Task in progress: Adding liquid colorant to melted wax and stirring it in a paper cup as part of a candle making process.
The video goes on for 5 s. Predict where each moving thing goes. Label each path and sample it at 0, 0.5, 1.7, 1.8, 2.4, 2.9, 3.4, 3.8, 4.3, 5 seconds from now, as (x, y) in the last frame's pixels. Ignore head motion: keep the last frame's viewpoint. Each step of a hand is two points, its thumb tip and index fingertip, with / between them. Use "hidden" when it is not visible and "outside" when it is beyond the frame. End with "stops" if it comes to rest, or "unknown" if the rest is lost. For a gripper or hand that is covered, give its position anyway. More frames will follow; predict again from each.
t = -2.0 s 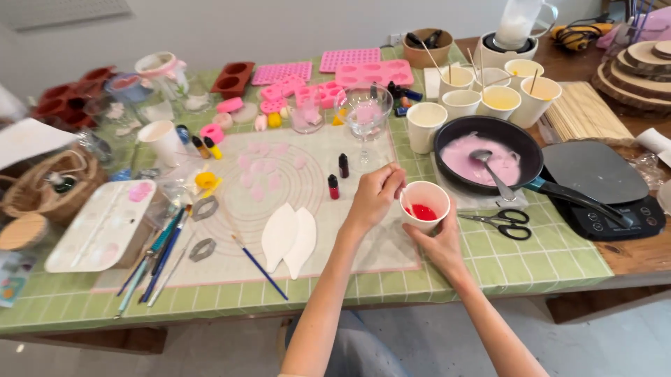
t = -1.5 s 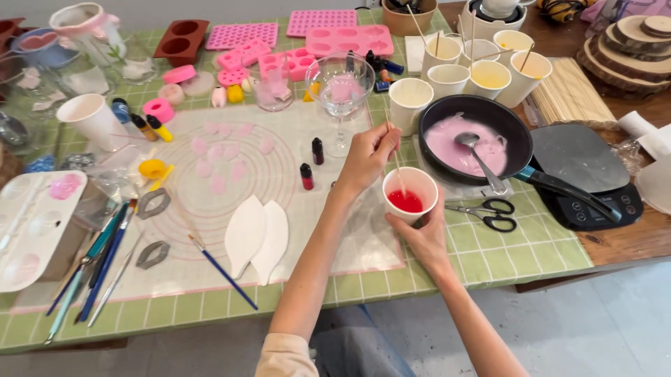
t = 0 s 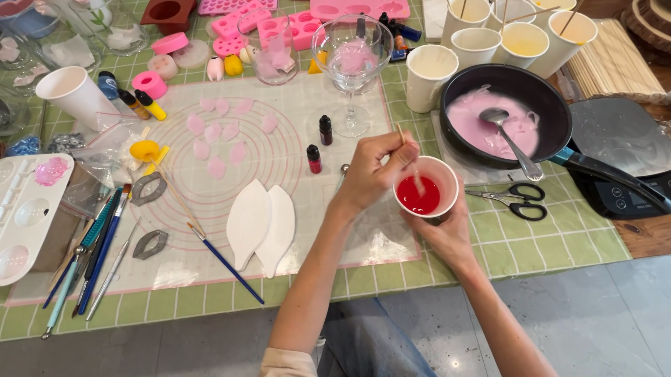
wooden stirring stick: (411, 164) (401, 160) (401, 156) (402, 157) (407, 163) (397, 156) (399, 163) (419, 169) (412, 155) (414, 156)
left hand: (416, 145)/(409, 160) (410, 137)/(401, 159) (398, 136)/(398, 158) (399, 139)/(400, 158) (420, 153)/(410, 161) (407, 146)/(400, 159) (409, 152)/(401, 163) (427, 158)/(420, 169) (417, 142)/(412, 160) (419, 146)/(412, 162)
right hand: (403, 212)/(429, 168) (401, 211)/(428, 170) (399, 217)/(426, 172) (400, 216)/(432, 171) (407, 203)/(454, 164) (408, 202)/(456, 163) (407, 201)/(456, 163) (403, 205)/(451, 166) (403, 208)/(447, 166) (402, 209)/(445, 167)

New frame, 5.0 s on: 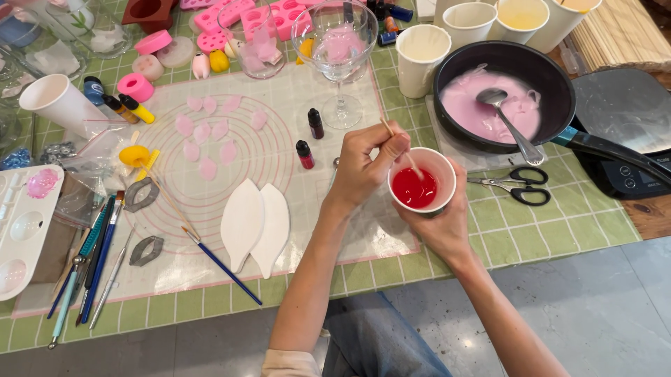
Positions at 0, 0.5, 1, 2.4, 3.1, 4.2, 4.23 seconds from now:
white paper cup of red wax: (421, 182) (426, 185) (438, 200) (429, 196) stops
wooden stirring stick: (403, 149) (409, 158) (490, 133) (433, 211) (417, 194) (418, 202) (418, 203)
left hand: (407, 138)/(402, 155) (423, 143)/(414, 154) (500, 136)/(484, 132) (422, 190)/(416, 191) (408, 170)/(405, 179) (412, 179)/(411, 184) (412, 180)/(410, 186)
right hand: (395, 203)/(438, 156) (399, 205)/(435, 158) (407, 211)/(433, 160) (407, 221)/(436, 166) (404, 219)/(431, 166) stops

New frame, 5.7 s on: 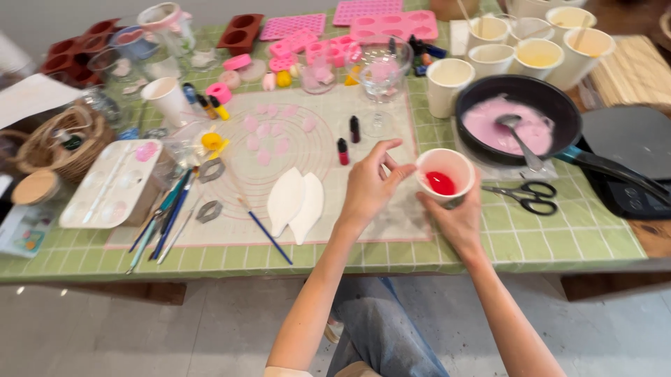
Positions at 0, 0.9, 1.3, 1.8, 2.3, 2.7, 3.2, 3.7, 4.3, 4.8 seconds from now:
white paper cup of red wax: (445, 177) (448, 160) stops
wooden stirring stick: (411, 168) (437, 115) stops
clear plastic bag of wicks: hidden hidden hidden hidden hidden hidden (20, 90) outside (212, 113) (227, 177)
left hand: (411, 166)/(399, 146) (209, 213)/(207, 203) (74, 238)/(72, 231) (2, 157)/outside (77, 128)/(73, 124) (85, 129)/(83, 120) (34, 98)/(32, 97) outside (165, 106)/(171, 105) (186, 143)/(204, 137)
right hand: (419, 196)/(453, 162) (385, 197)/(399, 177) (274, 193)/(268, 188) (249, 187)/(245, 172) (256, 180)/(254, 170) (260, 181)/(257, 173) (263, 182)/(261, 176) (262, 183)/(261, 176) (232, 116)/(229, 118) (240, 165)/(240, 175)

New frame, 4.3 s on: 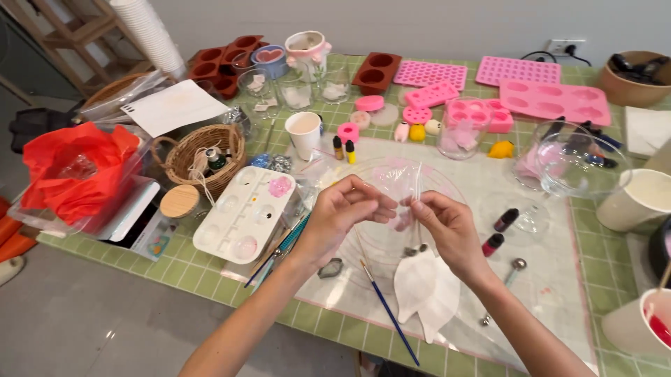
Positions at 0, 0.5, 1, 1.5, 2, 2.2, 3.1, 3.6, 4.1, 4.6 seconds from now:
clear plastic bag of wicks: (404, 204) (418, 283) (422, 298) (444, 302) (441, 304) (441, 304) (462, 314) (443, 299) (461, 301) (338, 207)
white candle wick with metal tab: hidden hidden hidden hidden hidden hidden (400, 282) (452, 301) (447, 266) (456, 255)
left hand: (369, 195)/(373, 193) (394, 253)/(413, 249) (391, 280)/(394, 283) (410, 320)/(422, 316) (429, 327)/(424, 314) (440, 337)/(432, 326) (368, 271)/(368, 268) (451, 304)/(447, 301) (462, 326)/(436, 283) (319, 231)/(317, 213)
right hand: (416, 207)/(406, 203) (420, 272)/(413, 279) (433, 307)/(427, 312) (471, 324)/(464, 320) (469, 335)/(465, 327) (467, 341)/(464, 333) (482, 343)/(464, 315) (460, 315)/(450, 298) (473, 301)/(462, 294) (475, 284)/(464, 276)

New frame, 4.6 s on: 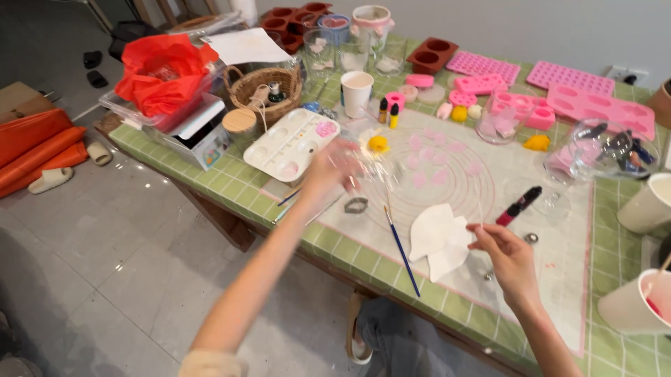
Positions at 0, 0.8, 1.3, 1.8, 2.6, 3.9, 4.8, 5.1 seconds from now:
clear plastic bag of wicks: (369, 164) (366, 133) stops
white candle wick with metal tab: (469, 207) (432, 197) (446, 196) (443, 195) (462, 158) (449, 171) (537, 281) (546, 298)
white plastic paint palette: (290, 143) (294, 149) (310, 100) (309, 143) (301, 149) (313, 151) stops
small glue tube with orange cap: hidden hidden hidden hidden hidden (256, 136) (461, 248) (491, 273)
left hand: (355, 161)/(356, 147) (252, 161)/(246, 159) (260, 117)/(265, 112) (265, 154)/(266, 155) (258, 155)/(262, 151) (238, 137)/(255, 143) (440, 256)/(443, 249) (473, 280)/(472, 274)
right hand: (480, 232)/(472, 227) (438, 230)/(428, 232) (451, 230)/(440, 230) (448, 230)/(438, 230) (463, 189)/(454, 191) (455, 198)/(452, 196) (522, 284)/(529, 280) (528, 299)/(540, 290)

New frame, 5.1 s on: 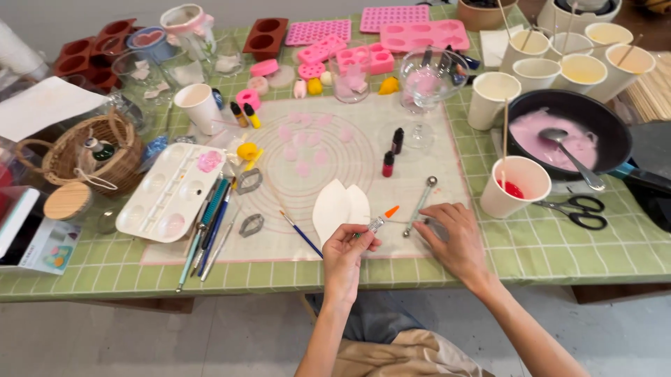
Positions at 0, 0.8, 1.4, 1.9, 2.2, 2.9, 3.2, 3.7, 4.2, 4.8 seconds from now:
white candle wick with metal tab: (425, 219) (431, 220) (397, 249) (400, 232) stops
small glue tube with orange cap: (382, 219) (395, 259) (291, 239) (310, 180) (333, 178) (370, 187) (363, 185) (401, 175) (385, 175) (384, 259)
white leaf-shaped mold: (330, 208) (330, 208) (330, 208) (334, 203) (338, 200) (312, 213) stops
white leaf-shaped mold: (358, 208) (358, 208) (358, 208) (358, 208) (357, 209) (347, 201) (348, 200) (349, 218) stops
clear stemmed coupe glass: (432, 88) (432, 88) (432, 88) (432, 88) (432, 88) (429, 71) (429, 69) (487, 102) (435, 174) (430, 176)
left hand: (371, 233)/(368, 228) (384, 276)/(379, 273) (295, 251)/(287, 232) (318, 194)/(313, 199) (354, 212)/(323, 194) (374, 216)/(349, 188) (364, 212)/(349, 193) (404, 196)/(389, 187) (378, 195)/(368, 187) (385, 272)/(395, 280)
right hand: (417, 225)/(422, 212) (392, 217)/(394, 204) (370, 241)/(373, 221) (365, 238)/(369, 212) (370, 233)/(371, 211) (462, 67)/(457, 68) (442, 64)/(437, 64) (566, 70)/(518, 51) (478, 159)/(451, 137) (466, 250)/(460, 234)

